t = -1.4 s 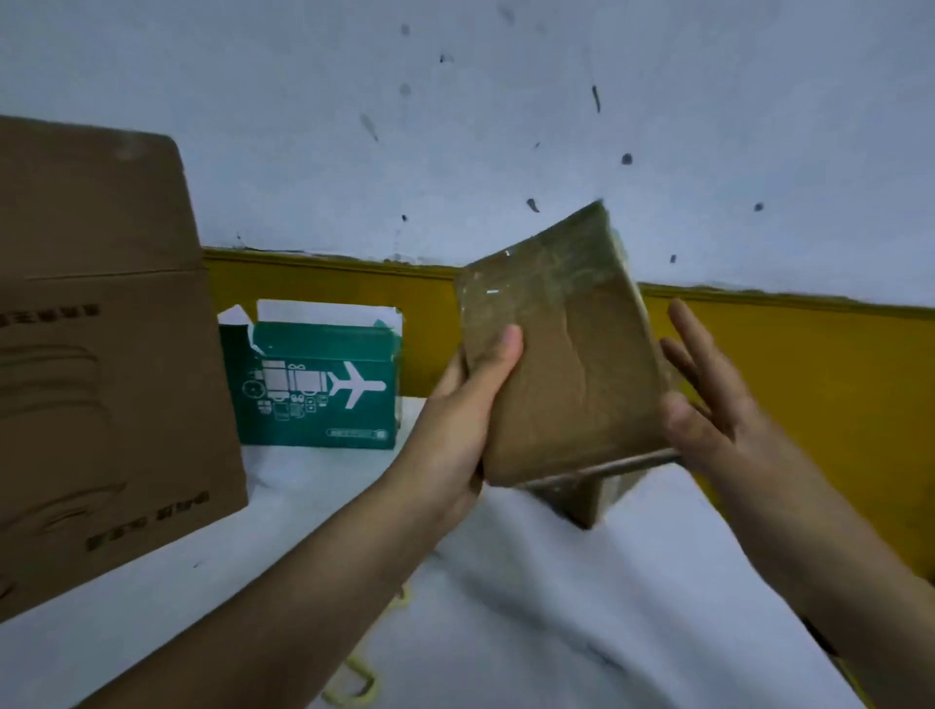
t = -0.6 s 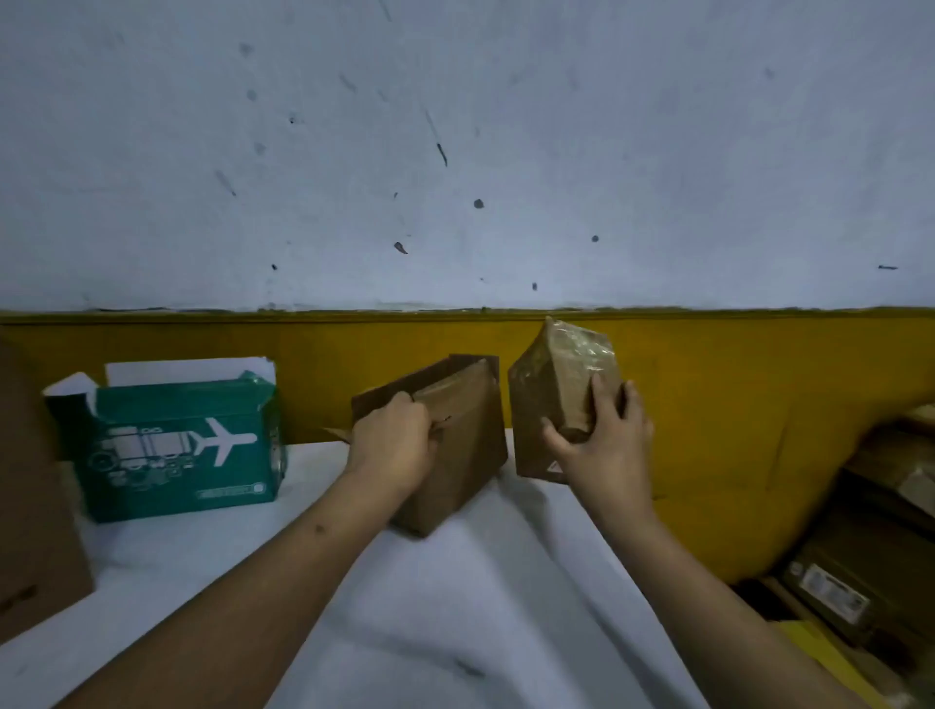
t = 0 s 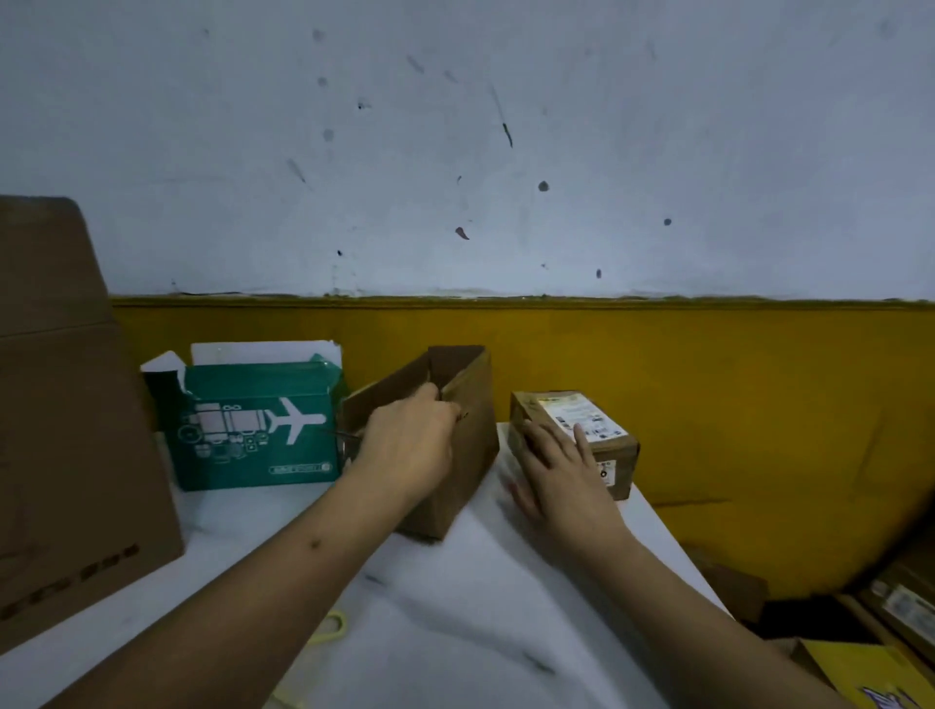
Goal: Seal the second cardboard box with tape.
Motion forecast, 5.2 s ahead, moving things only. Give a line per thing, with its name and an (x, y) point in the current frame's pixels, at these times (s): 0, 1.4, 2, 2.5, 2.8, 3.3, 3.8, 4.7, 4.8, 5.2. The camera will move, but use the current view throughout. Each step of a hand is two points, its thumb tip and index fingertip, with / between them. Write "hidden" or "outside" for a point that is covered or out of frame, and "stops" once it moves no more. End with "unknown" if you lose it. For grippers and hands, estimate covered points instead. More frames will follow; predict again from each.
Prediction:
small taped cardboard box with white labels: (576, 441) (562, 460) stops
plain brown cardboard box with torn flap: (427, 441) (430, 491) (447, 488) (447, 487) (444, 482) (436, 492) stops
yellow-green packing tape roll: hidden hidden hidden hidden hidden outside hidden outside outside (269, 619)
left hand: (453, 427)/(464, 403) (308, 506)/(317, 478) (325, 485)/(331, 468) (329, 480)/(338, 464) (331, 479)/(340, 448) unknown
right hand: (508, 475)/(509, 446) (330, 487)/(324, 469) (348, 474)/(346, 475) (356, 475)/(346, 479) (345, 471)/(342, 468) outside outside (124, 548)/(119, 560) (221, 496)/(224, 515) (305, 452)/(303, 463)

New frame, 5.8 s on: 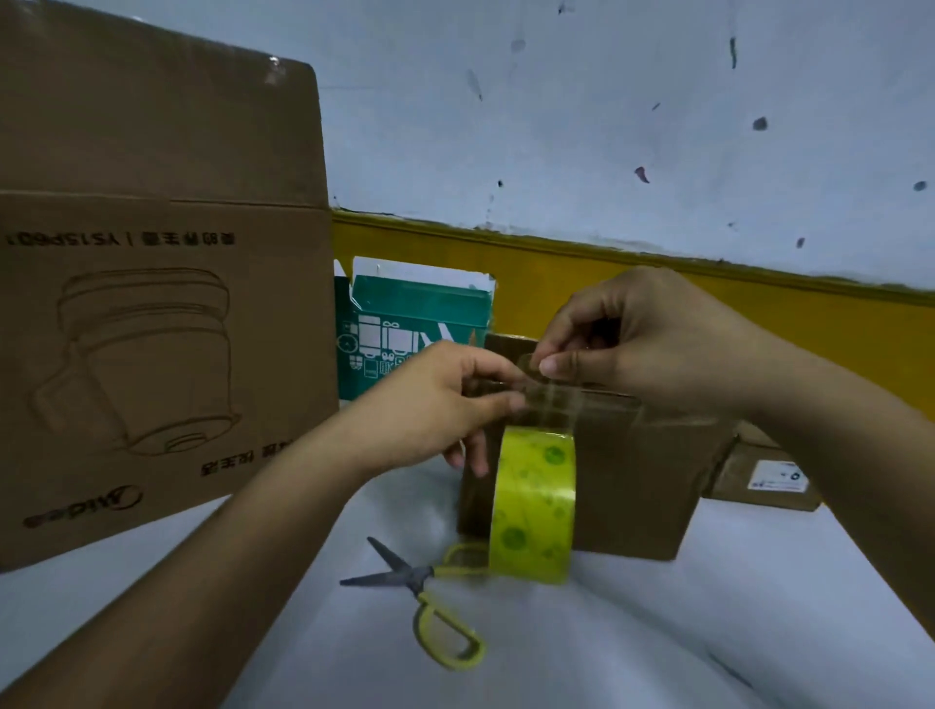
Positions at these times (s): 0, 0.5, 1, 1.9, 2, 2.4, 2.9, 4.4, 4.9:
plain brown cardboard box with torn flap: (602, 460) (597, 459) (599, 462) (611, 450) (607, 451) (600, 443) (597, 442) (611, 460) (611, 460)
yellow-green packing tape roll: (533, 504) (528, 490) (522, 490) (531, 462) (526, 480) (514, 499) (520, 495) (512, 523) (503, 556)
yellow-handled scissors: (424, 585) (424, 585) (424, 585) (424, 585) (424, 585) (424, 585) (424, 585) (516, 384) (564, 437)
left hand: (522, 396)/(538, 392) (512, 390)/(524, 406) (546, 403)/(533, 383) (532, 384)/(531, 399) (535, 384)/(532, 400) (527, 435)/(521, 429) (529, 430)/(511, 419) (535, 438)/(504, 447) (525, 471)/(531, 466)
right hand: (535, 365)/(538, 368) (509, 368)/(510, 377) (521, 401)/(506, 411) (532, 472)/(480, 527) (520, 484)/(477, 545) (500, 457)/(470, 542) (511, 430)/(475, 510) (530, 408)/(528, 380) unknown

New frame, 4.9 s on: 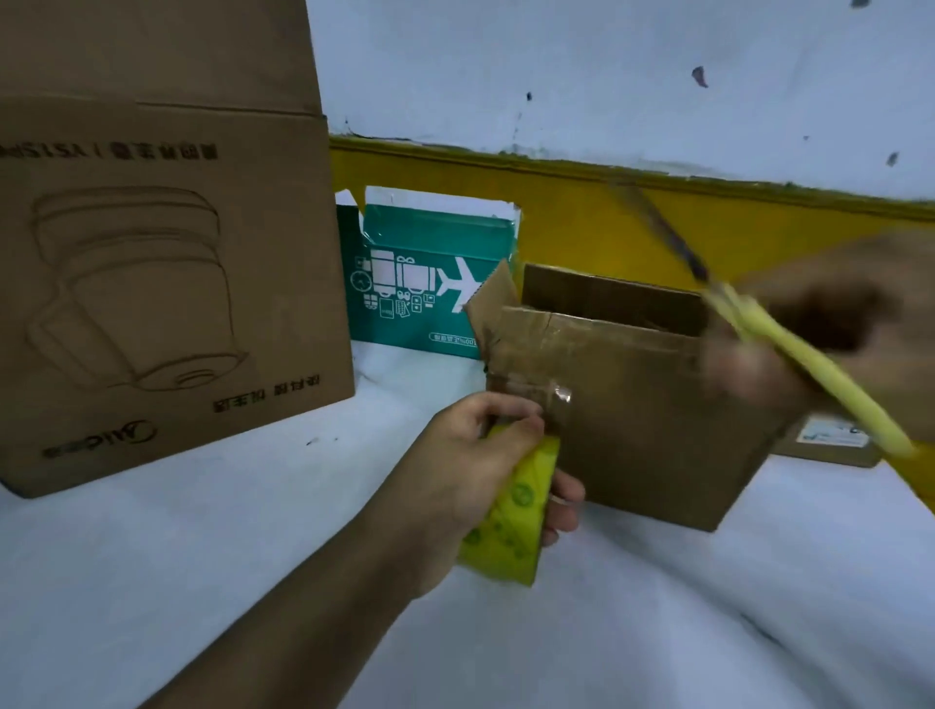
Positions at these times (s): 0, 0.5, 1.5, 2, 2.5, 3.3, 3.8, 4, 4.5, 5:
plain brown cardboard box with torn flap: (636, 398) (636, 398) (636, 398) (636, 398) (636, 398) (621, 372) (616, 375) (605, 362) stops
yellow-green packing tape roll: (511, 504) (512, 505) (504, 501) (483, 535) (467, 515) (446, 577) (464, 505) (477, 490) (518, 587) (521, 522)
yellow-handled scissors: (592, 381) (656, 453) (582, 420) (614, 478) (652, 546) stops
left hand: (543, 415)/(550, 410) (545, 418)/(551, 425) (537, 410)/(543, 425) (531, 431)/(539, 447) (504, 416)/(515, 436) (505, 468)/(524, 492) (502, 428)/(521, 427) (518, 435)/(537, 407) (586, 489)/(581, 457) (538, 408)/(555, 442)

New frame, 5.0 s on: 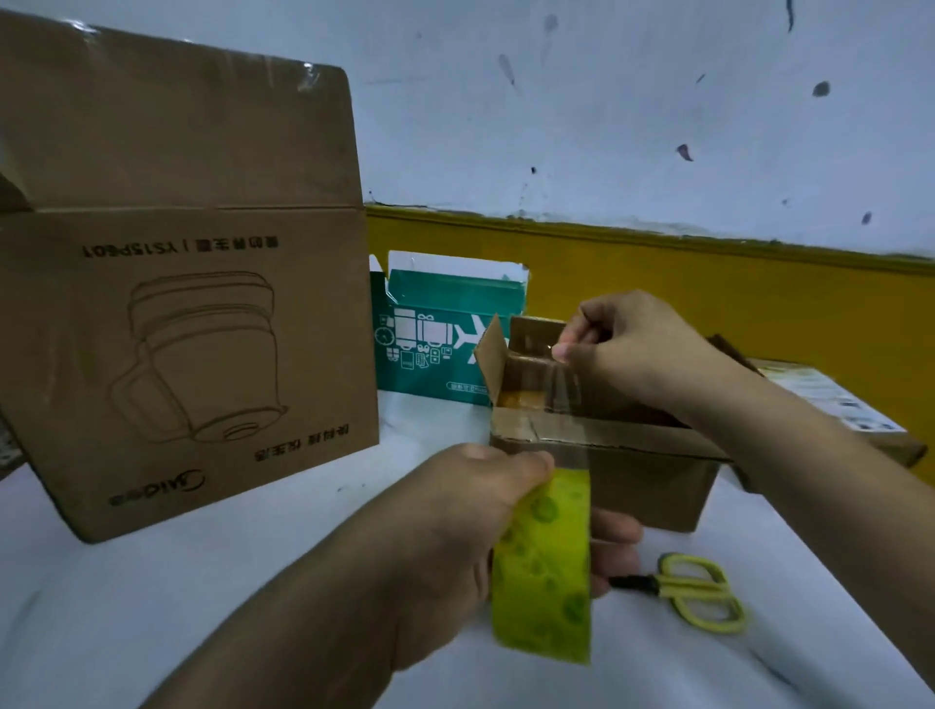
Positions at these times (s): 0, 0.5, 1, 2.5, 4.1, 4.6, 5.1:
yellow-green packing tape roll: (542, 563) (539, 572) (537, 561) (530, 539) (524, 555) (444, 606) (340, 636)
yellow-handled scissors: (665, 586) (665, 586) (665, 586) (663, 562) (611, 483) (625, 493) (604, 606)
left hand: (553, 459)/(569, 489) (556, 472)/(574, 465) (544, 479)/(563, 458) (547, 492)/(560, 465) (550, 492)/(549, 470) (485, 521)/(487, 511) (391, 562)/(387, 503)
right hand: (546, 344)/(558, 357) (523, 396)/(533, 402) (490, 418)/(517, 426) (665, 634)/(665, 566) (598, 531)/(631, 537) (618, 534)/(636, 566) (451, 579)/(483, 534)

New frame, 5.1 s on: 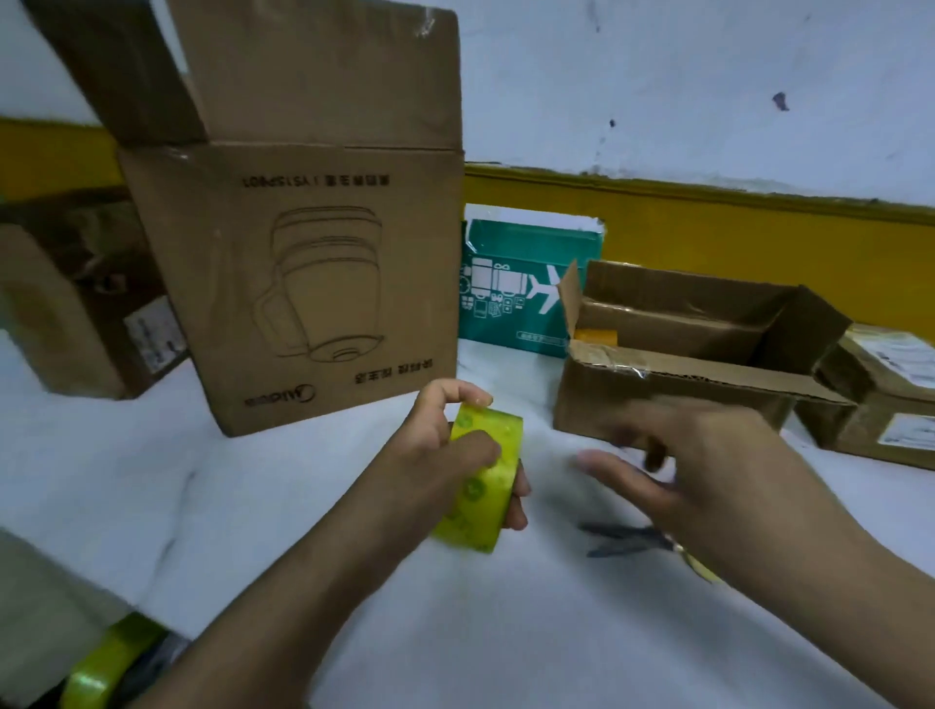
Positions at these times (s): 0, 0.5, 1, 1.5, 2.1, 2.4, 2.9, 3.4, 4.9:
plain brown cardboard box with torn flap: (687, 361) (687, 361) (687, 361) (687, 361) (696, 356) (688, 350) (680, 368) (676, 361) (640, 387)
yellow-green packing tape roll: (479, 478) outside outside outside hidden hidden hidden hidden hidden
left hand: (500, 447)/(494, 404) (186, 678)/(185, 598) (233, 656)/(253, 616) (420, 441)/(429, 433) (646, 311)/(643, 331) (649, 306)/(627, 329) (631, 238)/(601, 228) (679, 352)/(643, 316) (585, 321)/(603, 319)
right hand: (558, 457)/(575, 440) (170, 582)/(222, 604) (219, 601)/(311, 502) (494, 409)/(503, 394) (624, 305)/(634, 317) (690, 316)/(704, 344) (775, 316)/(803, 302) (752, 325)/(747, 257) (710, 296)/(665, 311)

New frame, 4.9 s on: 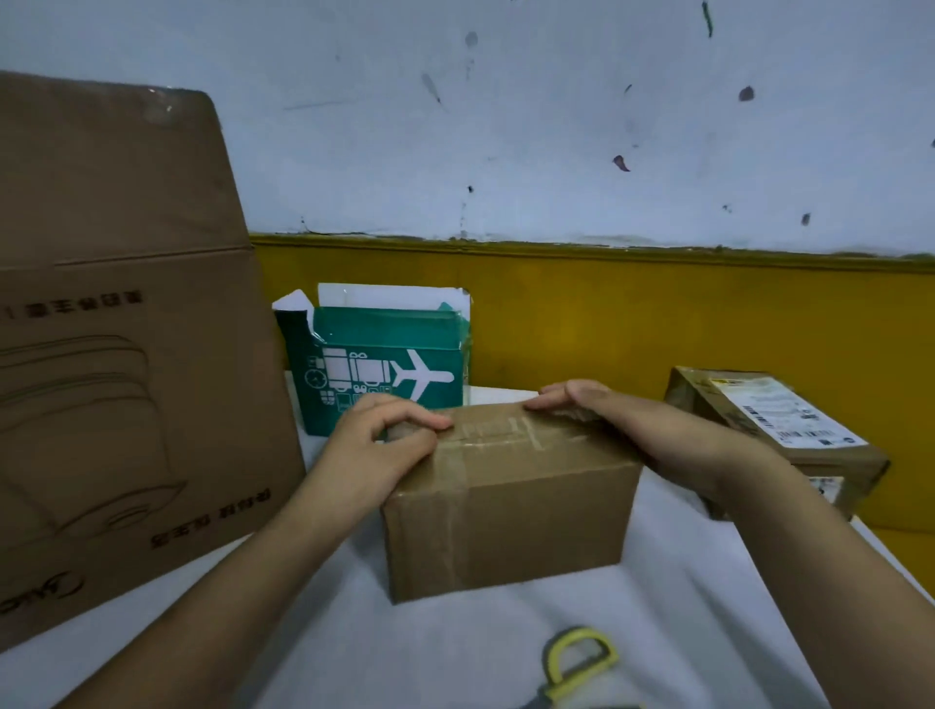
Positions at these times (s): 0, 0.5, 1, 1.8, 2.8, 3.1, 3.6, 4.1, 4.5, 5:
plain brown cardboard box with torn flap: (508, 494) (475, 521) (457, 535) (476, 505) stops
yellow-green packing tape roll: hidden hidden hidden hidden hidden hidden (430, 307) (483, 387) (526, 389) (526, 374)
left hand: (434, 425)/(455, 421) (480, 508)/(494, 426) (433, 517)/(428, 414) outside unknown
right hand: (561, 385)/(521, 403) (510, 419)/(480, 400) (475, 410)/(468, 384) outside outside outside (547, 206)/(553, 254) (557, 344)/(565, 378) (600, 383)/(613, 424) (599, 409)/(620, 442)

